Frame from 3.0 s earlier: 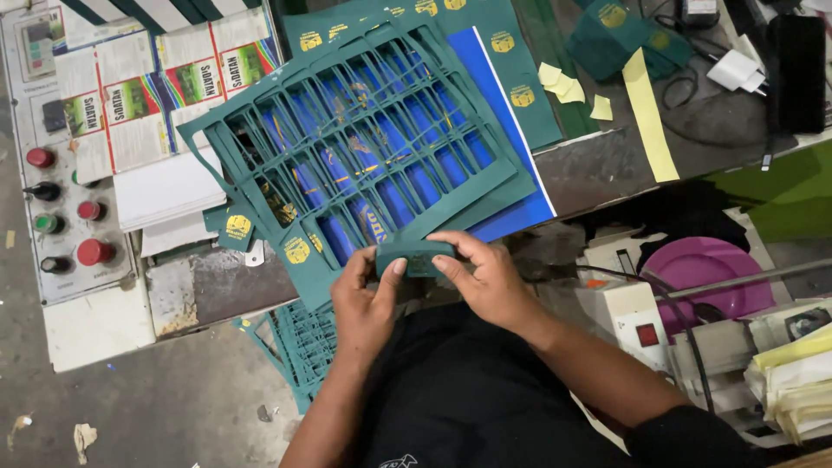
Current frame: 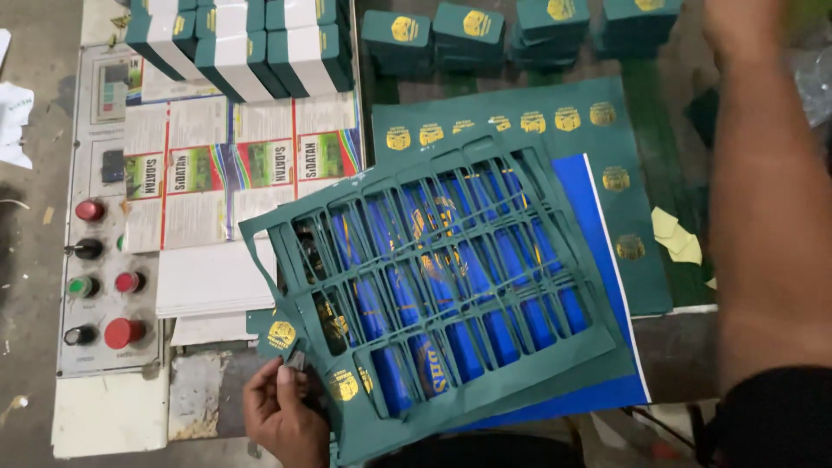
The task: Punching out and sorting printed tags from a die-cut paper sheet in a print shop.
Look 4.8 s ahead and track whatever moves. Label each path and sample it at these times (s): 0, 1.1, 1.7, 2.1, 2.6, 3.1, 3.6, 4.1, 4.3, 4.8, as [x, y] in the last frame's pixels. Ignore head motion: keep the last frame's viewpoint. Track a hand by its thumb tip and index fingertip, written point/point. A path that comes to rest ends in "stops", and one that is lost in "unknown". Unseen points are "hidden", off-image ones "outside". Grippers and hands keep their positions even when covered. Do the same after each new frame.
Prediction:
stack of green die-cut sheets: [435, 286] [435, 286] [430, 248] [445, 264] [450, 265] [454, 268] [453, 271] [449, 277] [442, 277] [442, 284]
left hand: [283, 369]/[278, 361] [286, 392]/[274, 380] [332, 407]/[288, 379] [336, 411]/[289, 388] [337, 418]/[277, 397] [331, 416]/[302, 382] [336, 407]/[303, 378] [318, 415]/[333, 403] [316, 417]/[325, 398] [322, 420]/[312, 407]
right hand: outside [444, 406]/[432, 378] [350, 367]/[349, 357] [348, 363]/[352, 349] [359, 350]/[361, 330] [366, 348]/[371, 344] [351, 358]/[347, 347] [351, 338]/[347, 350] [353, 341]/[352, 352] [351, 360]/[342, 364]

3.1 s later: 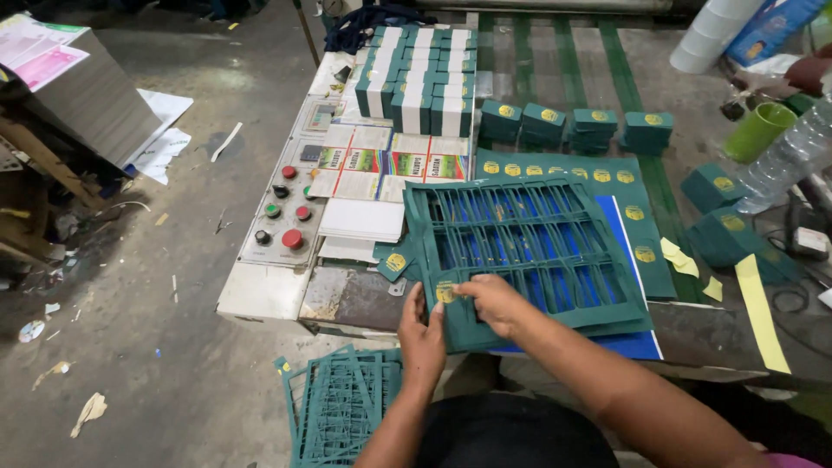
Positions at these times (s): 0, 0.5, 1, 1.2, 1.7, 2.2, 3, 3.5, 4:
left hand: [439, 306]/[420, 284] [442, 302]/[419, 285] [437, 293]/[439, 302] [432, 299]/[432, 301] [435, 302]/[426, 299] [443, 305]/[432, 298] [427, 301]/[422, 290] [420, 298]/[424, 309] [430, 300]/[432, 302]
right hand: [457, 289]/[458, 292] [450, 286]/[446, 283] [459, 263]/[449, 278] [459, 265]/[451, 281] [459, 272]/[447, 281] [450, 291]/[445, 287] [440, 298]/[438, 303] [436, 303]/[434, 299] [447, 295]/[444, 306]

